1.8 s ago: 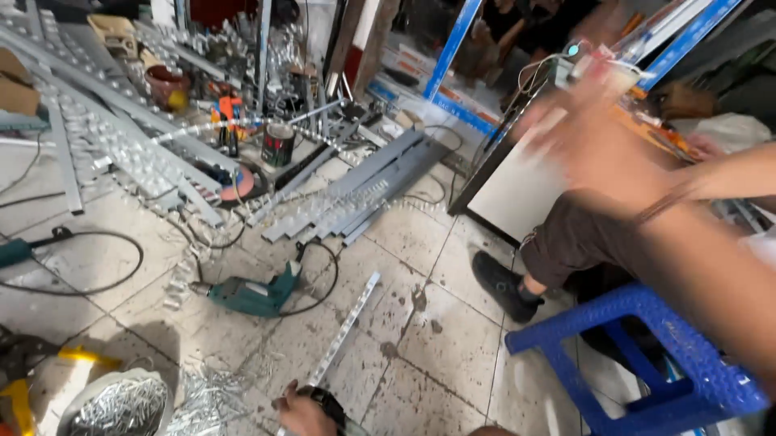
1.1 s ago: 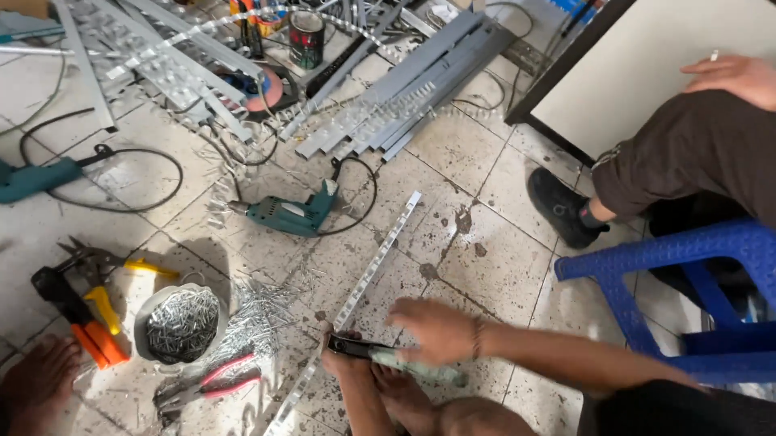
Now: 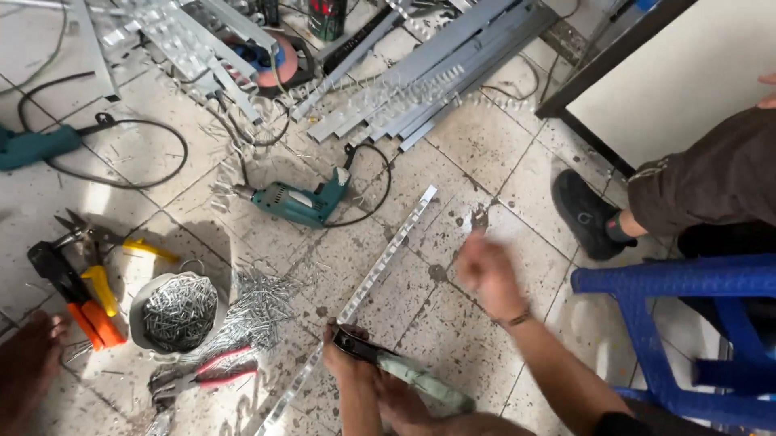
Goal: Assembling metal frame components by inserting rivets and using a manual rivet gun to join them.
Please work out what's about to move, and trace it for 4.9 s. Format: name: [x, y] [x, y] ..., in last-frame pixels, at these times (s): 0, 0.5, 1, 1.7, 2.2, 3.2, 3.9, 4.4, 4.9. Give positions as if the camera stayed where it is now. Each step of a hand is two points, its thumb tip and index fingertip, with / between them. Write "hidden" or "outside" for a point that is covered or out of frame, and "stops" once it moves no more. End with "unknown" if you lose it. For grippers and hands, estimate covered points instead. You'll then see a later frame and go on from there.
black hand rivet gun with pale green handles: [382, 358] [379, 350] [360, 377] [403, 359] [413, 345] [374, 320] [379, 329] [384, 337] [382, 329]
left hand: [327, 333]/[335, 320] [332, 325]/[333, 312] [289, 410]/[298, 381] [344, 370]/[350, 356] [363, 349]/[365, 335] [359, 301]/[366, 304] [350, 292]/[372, 311] [347, 289]/[366, 308] [343, 286]/[365, 300]
right hand: [474, 245]/[472, 269] [391, 386]/[382, 347] [379, 387]/[368, 370] [400, 383]/[402, 364] [406, 372]/[406, 352] [347, 335]/[358, 318] [371, 350]/[388, 362] [553, 273]/[549, 294] [386, 362]/[396, 318]

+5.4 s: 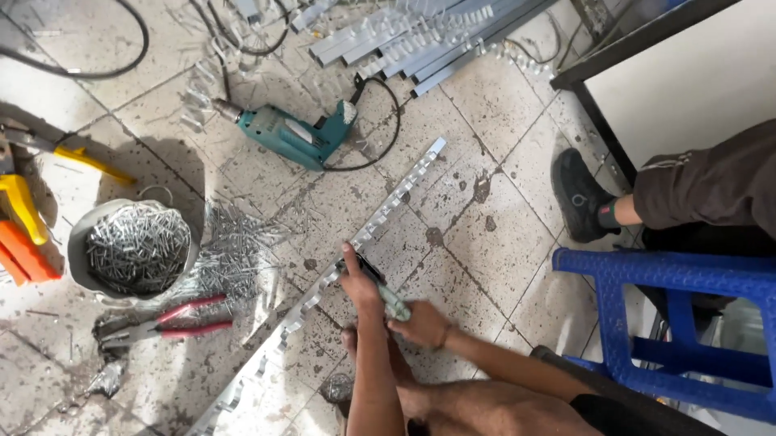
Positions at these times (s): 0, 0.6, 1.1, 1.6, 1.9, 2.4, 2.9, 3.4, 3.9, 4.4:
black hand rivet gun with pale green handles: [381, 288] [380, 282] [386, 287] [362, 305] [415, 294] [396, 293] [368, 307] [369, 303] [366, 304] [377, 307]
small handful of silver rivets: hidden hidden hidden hidden [298, 301] [287, 312] [301, 317] [315, 297] hidden hidden
left hand: [345, 250]/[363, 269] [348, 242]/[364, 264] [348, 252]/[360, 266] [307, 281]/[330, 276] [309, 303]/[296, 283] [296, 305]/[287, 290] [275, 312]/[287, 299] [291, 297]/[298, 290] [311, 283]/[314, 271] [327, 292]/[340, 287]
right hand: [392, 325]/[404, 328] [387, 322]/[412, 326] [402, 316]/[409, 320] [387, 353]/[405, 364] [410, 339]/[403, 306] [395, 307]/[381, 299] [361, 320]/[358, 328] [362, 315]/[368, 319] [390, 330]/[395, 311] [377, 327]/[379, 303]

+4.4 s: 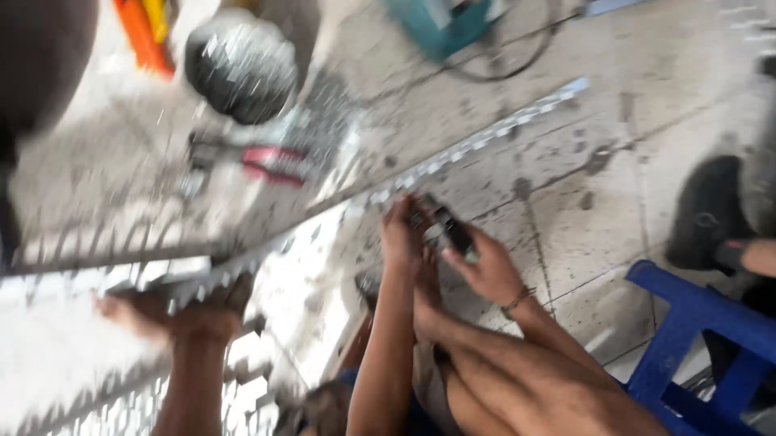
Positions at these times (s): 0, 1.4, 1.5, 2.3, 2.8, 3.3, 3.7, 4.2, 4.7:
black hand rivet gun with pale green handles: [451, 230] [426, 223] [424, 221] [435, 228] [432, 228] [427, 226] [434, 230] [422, 211] [475, 240]
left hand: [405, 193]/[420, 195] [420, 197]/[423, 198] [422, 190]/[429, 199] [421, 178]/[434, 201] [412, 179]/[425, 207] [412, 177]/[429, 200] [387, 186]/[395, 214] [395, 188]/[412, 208] [384, 194]/[396, 186]
right hand: [444, 249]/[454, 227] [404, 234]/[419, 225] [404, 233]/[419, 220] [420, 258]/[426, 248] [437, 263]/[464, 272] [417, 267]/[448, 267] [446, 272]/[445, 263] [446, 253]/[455, 261] [466, 309]/[471, 290]

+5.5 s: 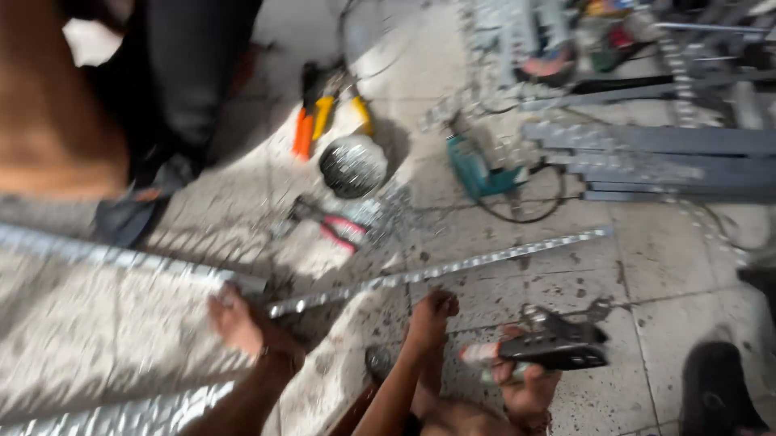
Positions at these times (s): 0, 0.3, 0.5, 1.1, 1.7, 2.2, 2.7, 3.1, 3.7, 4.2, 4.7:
black hand rivet gun with pale green handles: [546, 349] [525, 356] [510, 337] [500, 287] [496, 293] [495, 307] [479, 306] [471, 296] [464, 281] [464, 290] [477, 299]
long aluminium bar with wavy strip: [443, 270] [443, 270] [443, 270] [443, 270] [443, 270] [443, 270] [443, 270] [443, 270] [460, 260] stops
left hand: [452, 305]/[455, 298] [471, 295]/[473, 292] [471, 273]/[468, 275] [446, 227]/[451, 227] [457, 231]/[462, 231] [462, 261]/[471, 261] [451, 271]/[468, 274] [448, 273]/[455, 281] [461, 258]/[463, 273] [471, 264]/[469, 282] [464, 252]/[467, 271]
right hand: [538, 370]/[513, 331] [513, 368]/[491, 349] [495, 341]/[477, 336] [487, 293]/[469, 304] [494, 296]/[468, 310] [479, 329]/[494, 321] [467, 331]/[471, 316] [456, 298]/[466, 299] [455, 298]/[464, 291] [465, 327]/[470, 332] [471, 321]/[484, 325]

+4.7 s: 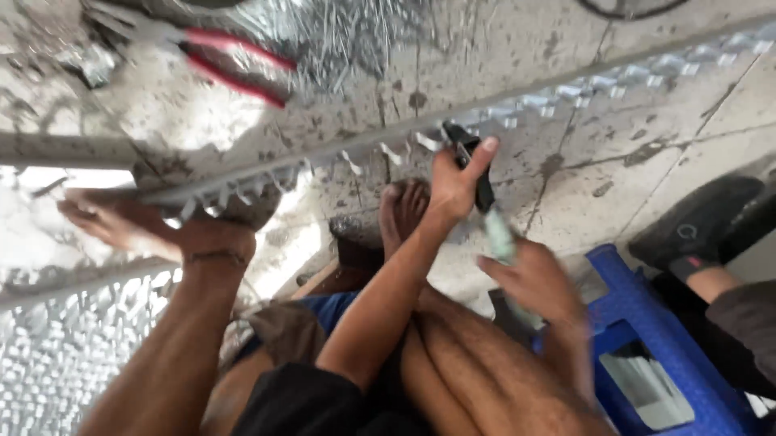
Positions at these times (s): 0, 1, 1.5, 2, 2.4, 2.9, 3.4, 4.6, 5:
black hand rivet gun with pale green handles: [490, 212] [477, 179] [498, 270] [555, 276] [530, 280] [520, 281] [516, 275] [516, 265] [509, 257]
small handful of silver rivets: hidden hidden hidden [449, 196] [488, 241] hidden hidden [460, 241] [485, 236]
left hand: [491, 136]/[486, 144] [508, 157]/[492, 173] [412, 172]/[469, 160] [464, 211]/[470, 173] [476, 223]/[509, 198] [415, 210]/[405, 268] [429, 237]/[412, 286] [444, 212]/[500, 177] [473, 207]/[523, 185]
right hand: [471, 249]/[488, 235] [457, 224]/[460, 215] [477, 346]/[476, 334] [408, 235]/[413, 215] [523, 292]/[490, 271] [514, 293]/[475, 279] [525, 279]/[477, 280] [514, 274]/[476, 263] [506, 264]/[467, 258]

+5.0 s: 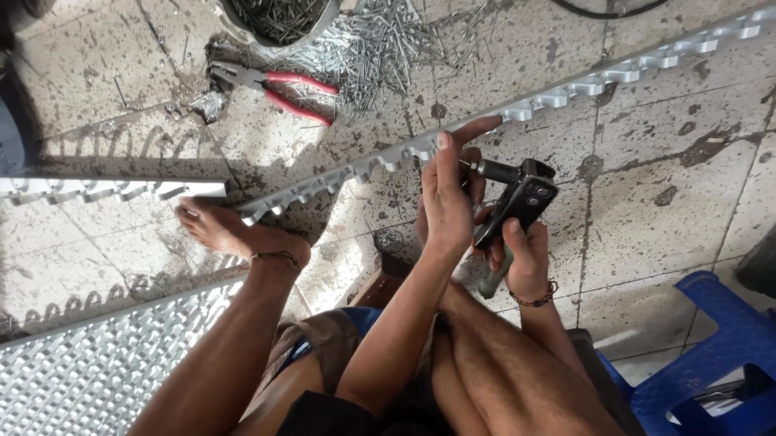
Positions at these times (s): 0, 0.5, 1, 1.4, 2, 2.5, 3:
black hand rivet gun with pale green handles: [514, 213] [501, 208] [519, 225] [498, 219] [478, 199] [469, 188] [468, 187]
small handful of silver rivets: [464, 165] hidden hidden hidden [433, 184] hidden hidden
left hand: [443, 130]/[492, 119] [488, 142]/[496, 150] [502, 164]/[508, 169] [453, 172]/[461, 162] [430, 161]/[444, 160] [423, 162]/[427, 148] [423, 167]/[439, 166]
right hand: [510, 216]/[477, 224] [494, 225]/[503, 215] [503, 247]/[510, 228] [476, 229]/[492, 212] [465, 213]/[480, 203] [455, 207]/[474, 196] [454, 215]/[476, 190]

